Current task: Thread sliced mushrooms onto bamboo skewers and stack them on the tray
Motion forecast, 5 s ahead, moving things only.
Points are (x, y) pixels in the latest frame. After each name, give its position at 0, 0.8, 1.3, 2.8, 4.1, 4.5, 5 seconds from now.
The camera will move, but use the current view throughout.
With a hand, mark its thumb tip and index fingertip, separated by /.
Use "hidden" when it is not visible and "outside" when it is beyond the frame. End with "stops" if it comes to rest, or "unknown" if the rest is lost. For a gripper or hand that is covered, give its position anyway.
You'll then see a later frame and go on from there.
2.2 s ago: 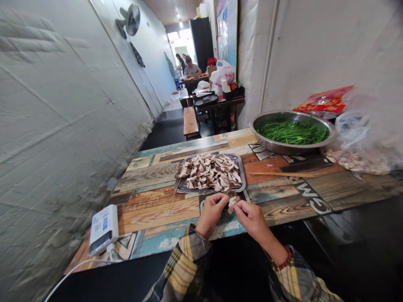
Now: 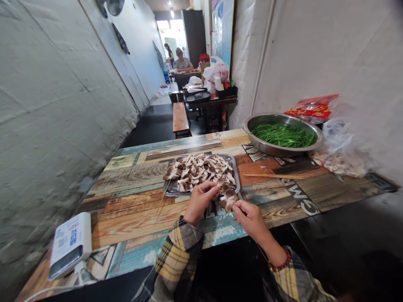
mushroom slice: (220, 183) (219, 184) (218, 184) (215, 186) (218, 187) (220, 187) (223, 191)

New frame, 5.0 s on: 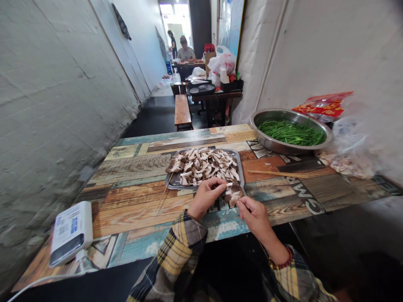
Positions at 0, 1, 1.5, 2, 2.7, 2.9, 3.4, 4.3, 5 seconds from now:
mushroom slice: hidden hidden (217, 189) (218, 180) (222, 181) (222, 182) (220, 179) (222, 184) (224, 181)
left hand: (229, 185)/(229, 187) (211, 175)/(214, 176) (217, 184)/(215, 187) (220, 180)/(218, 183) (223, 183)/(221, 181) (222, 183)/(222, 180) (221, 179)/(222, 179) (222, 182)/(222, 179) (223, 182)/(222, 181)

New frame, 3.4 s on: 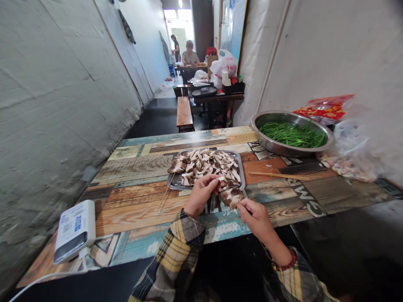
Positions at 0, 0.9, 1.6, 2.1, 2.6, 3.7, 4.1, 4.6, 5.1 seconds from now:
bamboo skewer with mushroom slices: (234, 199) (233, 200) (233, 199) (233, 198) (234, 197) (233, 196) (234, 195) (241, 192) (239, 193)
mushroom slice: (221, 180) (223, 184) (225, 182) (225, 182) (226, 184) (229, 187) (230, 186) hidden hidden
left hand: (222, 180)/(223, 180) (223, 182)/(223, 180) (224, 182)/(223, 182) (225, 184)/(222, 185) (224, 184)/(223, 185) (228, 183)/(229, 189) (229, 184)/(228, 193) (211, 176)/(213, 175) (219, 181)/(217, 184)
right hand: (238, 205)/(238, 214) (236, 205)/(237, 214) (237, 205)/(237, 214) (237, 204)/(237, 213) (238, 204)/(237, 212) (236, 204)/(234, 207) (239, 204)/(234, 205) (243, 201)/(239, 203) (243, 201)/(238, 204)

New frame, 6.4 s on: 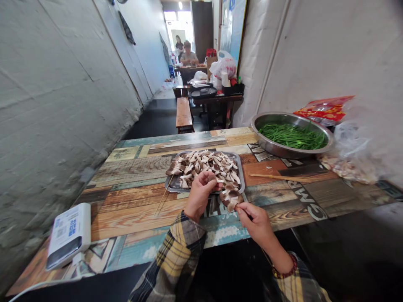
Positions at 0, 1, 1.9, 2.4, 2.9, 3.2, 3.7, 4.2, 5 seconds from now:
bamboo skewer with mushroom slices: (232, 200) (234, 199) (236, 198) (234, 199) (233, 198) (233, 198) (235, 199) (246, 190) (236, 199)
mushroom slice: (218, 182) (224, 183) (228, 184) (229, 187) (228, 187) (228, 188) hidden hidden hidden
mushroom slice: hidden hidden hidden hidden hidden hidden hidden (224, 188) (218, 178)
left hand: (220, 181)/(215, 177) (224, 183)/(220, 182) (227, 185)/(227, 181) (228, 185)/(228, 189) (227, 183)/(226, 191) (228, 185)/(226, 193) (224, 183)/(226, 186) (224, 189)/(228, 187) (221, 179)/(220, 176)
right hand: (238, 209)/(235, 214) (238, 207)/(235, 213) (239, 206)/(235, 211) (237, 207)/(234, 212) (239, 209)/(235, 211) (240, 209)/(236, 210) (242, 209)/(239, 210) (250, 203)/(246, 204) (242, 209)/(239, 215)

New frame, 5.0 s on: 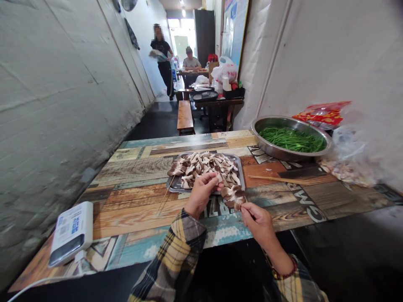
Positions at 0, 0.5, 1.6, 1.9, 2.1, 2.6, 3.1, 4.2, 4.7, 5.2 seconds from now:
bamboo skewer with mushroom slices: (236, 199) (235, 200) (233, 200) (233, 200) (233, 199) (234, 199) (234, 198) (252, 187) (249, 188) (240, 193)
mushroom slice: (219, 178) (218, 178) (222, 180) (223, 181) (223, 181) (226, 184) (228, 185) hidden hidden hidden
mushroom slice: hidden hidden hidden hidden hidden hidden hidden (230, 191) (225, 182) (215, 173)
left hand: (222, 179)/(220, 176) (223, 179)/(219, 179) (221, 181)/(219, 180) (222, 182)/(220, 181) (223, 183)/(221, 182) (224, 186)/(223, 186) (226, 181)/(227, 187) (229, 189)/(229, 190) (225, 184)/(225, 186) (219, 178)/(216, 179)
right hand: (242, 209)/(239, 215) (241, 210)/(238, 215) (239, 208)/(235, 212) (239, 208)/(235, 212) (239, 208)/(235, 212) (239, 207)/(236, 213) (239, 207)/(237, 214) (254, 200)/(250, 201) (251, 201)/(247, 203) (246, 205)/(242, 209)

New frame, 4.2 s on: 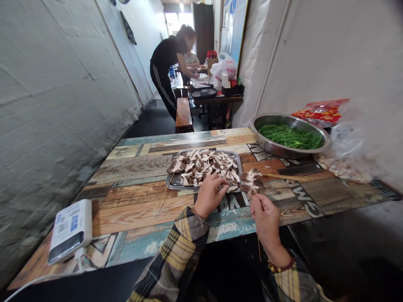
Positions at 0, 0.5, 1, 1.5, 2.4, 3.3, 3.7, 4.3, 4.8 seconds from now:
bamboo skewer with mushroom slices: (251, 184) (248, 185) (240, 190) (237, 192) (236, 194) (233, 195) stops
mushroom slice: (230, 188) (225, 179) (215, 170) (211, 171) (214, 173) (220, 175) (221, 176) stops
left hand: (228, 186)/(228, 187) (225, 181)/(225, 182) (218, 174)/(216, 176) (218, 174)/(217, 173) (220, 175)/(219, 172) (220, 175)/(218, 174) (222, 176)/(219, 176) (222, 177)/(220, 178) (223, 179)/(221, 179)
right hand: (254, 196)/(249, 198) (251, 198)/(246, 200) (245, 202)/(242, 205) (243, 203)/(240, 207) (242, 204)/(238, 209) (240, 205)/(236, 209) stops

